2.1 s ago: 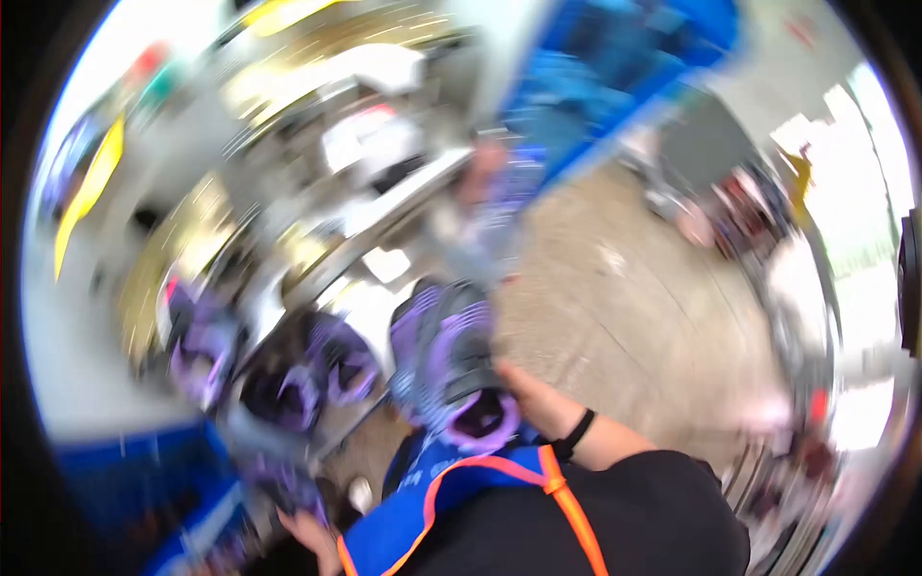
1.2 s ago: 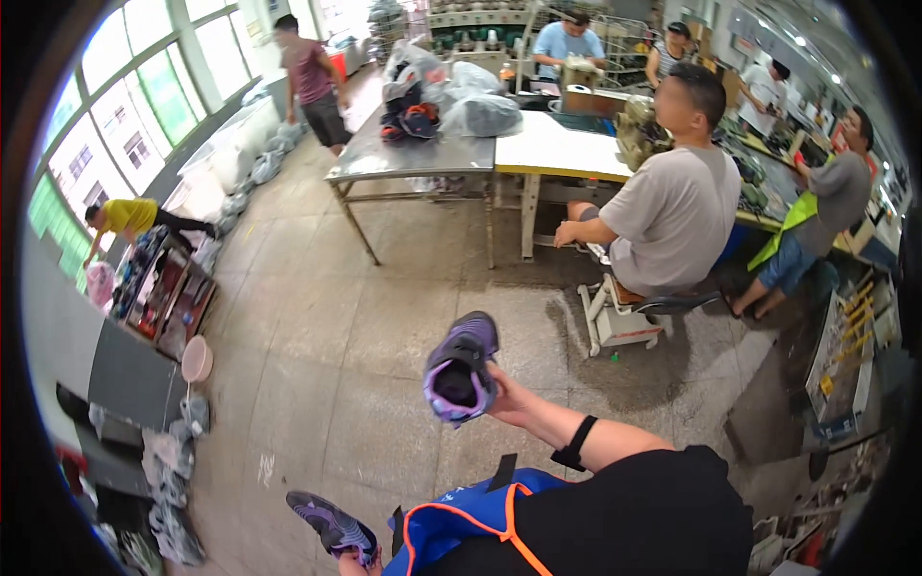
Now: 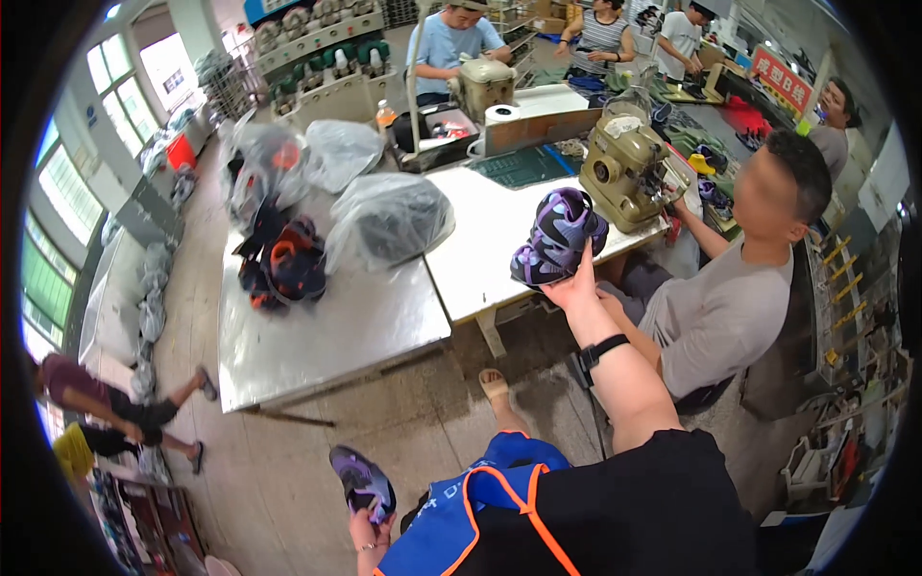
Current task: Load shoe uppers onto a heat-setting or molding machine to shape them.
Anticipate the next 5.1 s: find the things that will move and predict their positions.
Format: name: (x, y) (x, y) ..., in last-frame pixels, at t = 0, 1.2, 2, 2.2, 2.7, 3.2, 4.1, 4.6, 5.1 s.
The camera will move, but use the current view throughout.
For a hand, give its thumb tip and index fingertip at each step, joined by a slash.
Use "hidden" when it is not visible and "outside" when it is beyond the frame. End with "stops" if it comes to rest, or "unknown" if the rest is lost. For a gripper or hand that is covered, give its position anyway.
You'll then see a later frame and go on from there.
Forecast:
bunch of black and purple shoe uppers: (559, 238) (560, 203) (560, 203) (560, 203) hidden hidden hidden hidden hidden
black and purple shoe upper: (363, 482) (555, 122) (563, 156) (563, 156) hidden hidden hidden hidden hidden
left hand: (366, 514)/(359, 499) (411, 263)/(411, 268) (419, 280)/(423, 278) (447, 300)/(451, 307) (530, 417)/(530, 421) outside unknown
right hand: (588, 237)/(553, 235) (553, 131)/(555, 136) (479, 259)/(480, 266) (556, 329)/(556, 331) (560, 521)/(557, 517) outside unknown

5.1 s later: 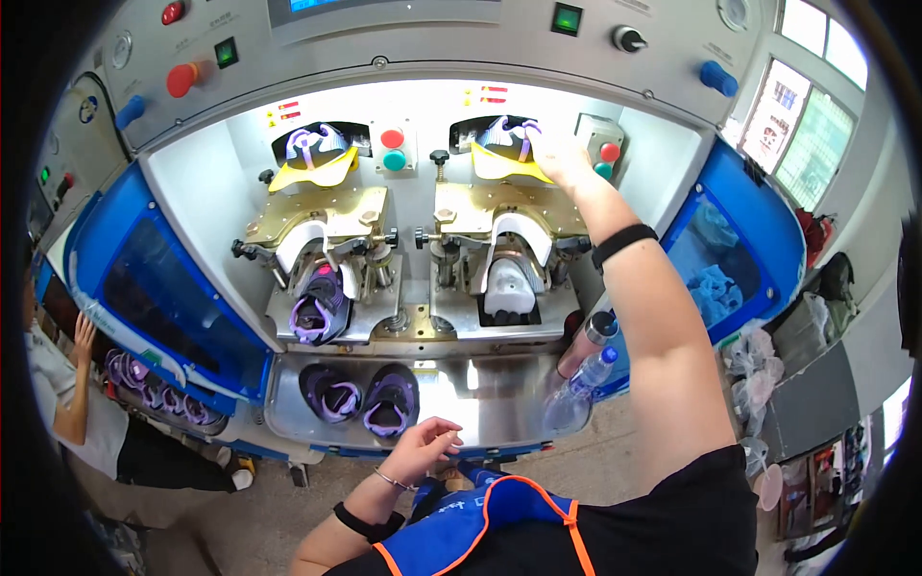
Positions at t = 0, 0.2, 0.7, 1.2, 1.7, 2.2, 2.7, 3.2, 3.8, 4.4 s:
black and purple shoe upper: (509, 138) (520, 152) (515, 302) (509, 281) (509, 279) (511, 286) (508, 288) (515, 298) stops
black and purple shoe upper: (390, 400) (390, 400) (390, 400) (390, 400) (390, 400) (390, 400) (390, 400) (402, 396) (520, 168) (515, 137)
left hand: (454, 435)/(460, 430) (468, 389)/(476, 388) (499, 335)/(511, 332) (497, 307)/(511, 312) (497, 308)/(510, 314) (494, 318)/(505, 329) (491, 322)/(502, 331) (374, 416)/(377, 413) (365, 463)/(369, 463) (369, 497)/(373, 497)
right hand: (532, 140)/(532, 134) (539, 154)/(545, 152) (519, 340)/(531, 325) (499, 303)/(510, 279) (499, 304)/(510, 281) (497, 308)/(510, 286) (496, 311)/(506, 291) (436, 438)/(420, 419) (526, 190)/(539, 181) (560, 177)/(568, 171)

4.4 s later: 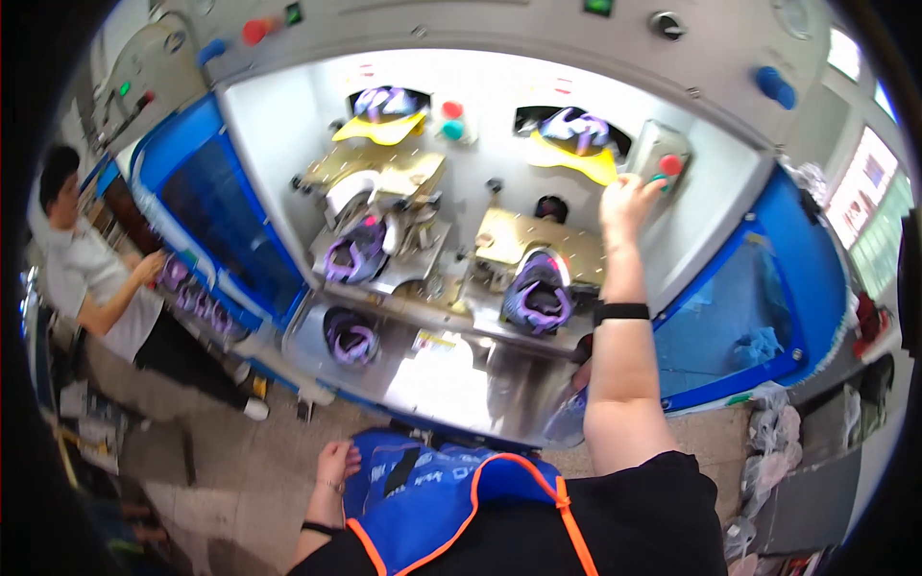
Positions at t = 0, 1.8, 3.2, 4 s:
black and purple shoe upper: (356, 252) (371, 236) (525, 390) (525, 390)
black and purple shoe upper: (386, 104) (386, 104) (327, 212) (357, 236)
left hand: (347, 443)/(351, 445) (371, 379)/(385, 362) (317, 297)/(336, 299) (342, 256)/(363, 266)
right hand: (614, 181)/(625, 177) (323, 270)/(341, 258) (319, 252)/(331, 244) (339, 254)/(347, 232)

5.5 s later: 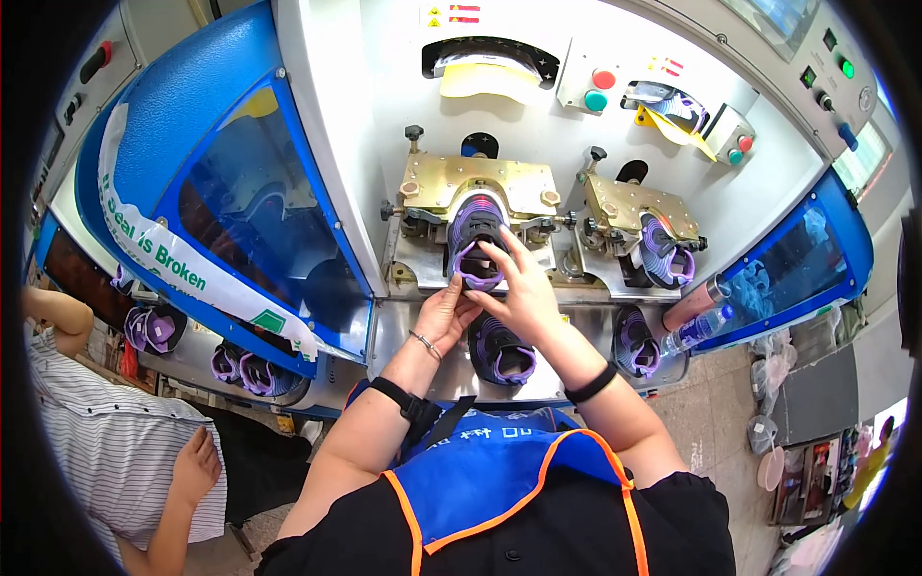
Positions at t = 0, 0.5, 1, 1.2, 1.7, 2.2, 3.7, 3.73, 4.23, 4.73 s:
black and purple shoe upper: (501, 350) (518, 340) (501, 66) (496, 54) stops
left hand: (453, 275)/(470, 280) (456, 274)/(471, 284) (454, 279)/(466, 283) (455, 279)/(468, 284) (450, 279)/(460, 284) (431, 255)/(442, 259) (433, 246)/(446, 251) (435, 246)/(446, 250) (411, 254)/(434, 275) (438, 359)/(439, 368)
right hand: (479, 292)/(491, 252) (535, 383)/(545, 361) (507, 85)/(536, 64) (500, 71)/(527, 48) (554, 157)/(572, 145) (543, 388)/(556, 361) (550, 408)/(544, 374) (551, 408)/(544, 374) (556, 415)/(549, 383) (648, 382)/(655, 374)

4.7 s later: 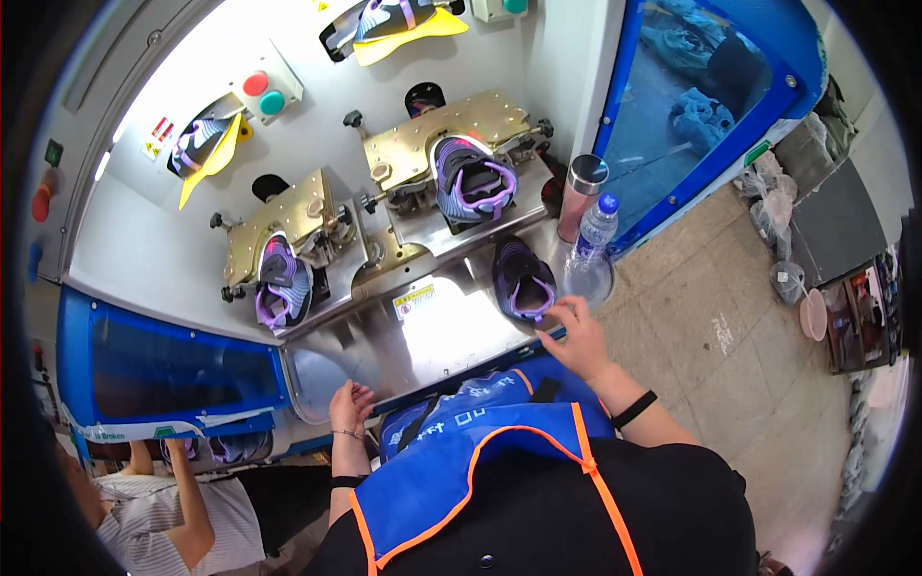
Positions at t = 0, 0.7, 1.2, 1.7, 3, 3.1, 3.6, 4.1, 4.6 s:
black and purple shoe upper: (473, 180) (473, 180) (473, 180) (473, 180) (365, 355) (369, 365) (340, 377) (320, 378) (332, 379)
black and purple shoe upper: (392, 17) (392, 17) (392, 17) (392, 17) (392, 17) (392, 17) (392, 17) (381, 25) (461, 209)
left hand: (347, 379)/(356, 384) (402, 410)/(366, 385) unknown
right hand: (545, 332)/(552, 319) (531, 318)/(540, 305) (604, 292)/(595, 306) (575, 324)/(570, 330) (434, 390)/(421, 379) (432, 391)/(419, 380) (400, 127)/(391, 116) (407, 29)/(424, 24) (483, 259)/(497, 250)

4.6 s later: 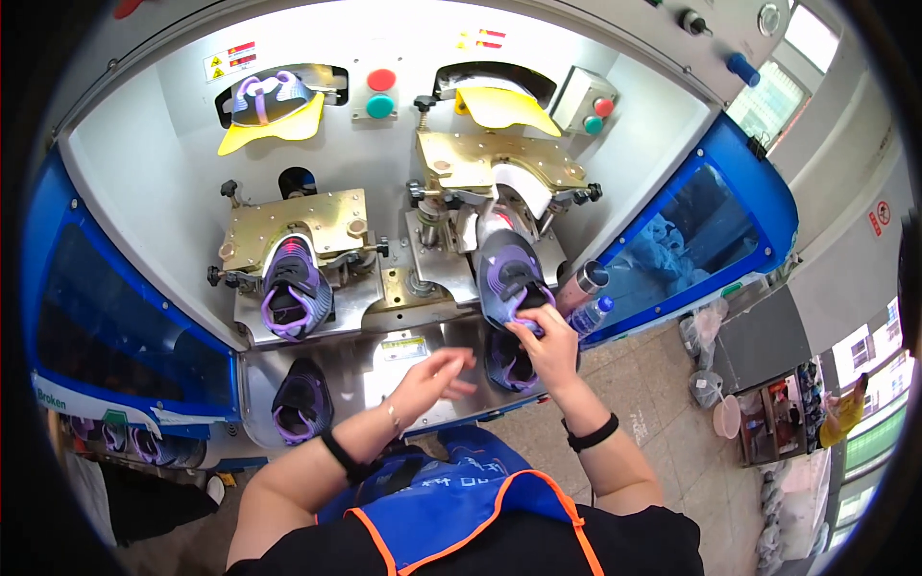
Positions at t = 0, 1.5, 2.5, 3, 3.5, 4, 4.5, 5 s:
black and purple shoe upper: (301, 402) (301, 402) (301, 402) (301, 402) (329, 397) (366, 388) hidden hidden
black and purple shoe upper: (509, 276) (504, 242) (491, 249) (507, 253) (507, 253) (507, 253) (507, 253) hidden
left hand: (456, 360)/(466, 357) (488, 270)/(502, 281) (486, 279)/(496, 289) (359, 388)/(349, 385) (343, 426)/(306, 398) (370, 408)/(357, 383) (478, 361)/(471, 342) (462, 410)/(455, 392)
right hand: (512, 323)/(522, 318) (499, 265)/(508, 237) (496, 275)/(503, 248) (497, 319)/(494, 292) (458, 393)/(450, 383) (494, 420)/(498, 417) outside (570, 571)/(567, 568)

